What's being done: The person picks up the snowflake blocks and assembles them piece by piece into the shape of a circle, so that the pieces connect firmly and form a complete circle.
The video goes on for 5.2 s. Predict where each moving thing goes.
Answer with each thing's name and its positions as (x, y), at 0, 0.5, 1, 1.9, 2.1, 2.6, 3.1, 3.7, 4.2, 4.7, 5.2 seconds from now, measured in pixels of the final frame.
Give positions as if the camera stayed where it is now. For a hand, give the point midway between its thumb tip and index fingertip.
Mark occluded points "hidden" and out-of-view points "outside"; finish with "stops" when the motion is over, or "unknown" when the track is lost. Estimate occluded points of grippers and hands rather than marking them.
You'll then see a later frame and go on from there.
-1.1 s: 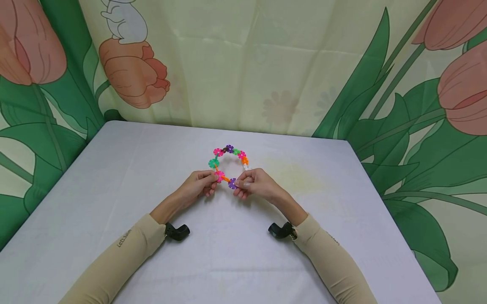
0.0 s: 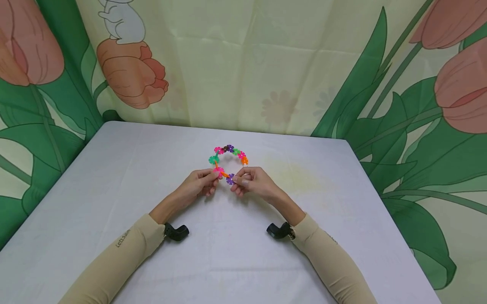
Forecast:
ring of colorful snowflake blocks: (228, 164) (226, 164) (229, 162) (227, 163) (226, 163) (226, 165) (227, 163) (228, 164) (230, 165) (232, 164) (236, 176)
left hand: (222, 179) (229, 185) (229, 184) (230, 184) (229, 183) (229, 182) (229, 181) (230, 183) (230, 184) (224, 178) (222, 189)
right hand: (235, 183) (232, 183) (255, 167) (247, 169) (246, 170) (244, 172) (245, 173) (245, 175) (246, 177) (249, 175) (255, 192)

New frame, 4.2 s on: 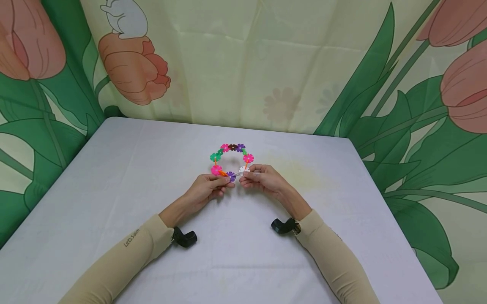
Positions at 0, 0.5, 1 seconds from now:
ring of colorful snowflake blocks: (232, 162) (235, 162) (239, 174)
right hand: (248, 175) (252, 173) (257, 189)

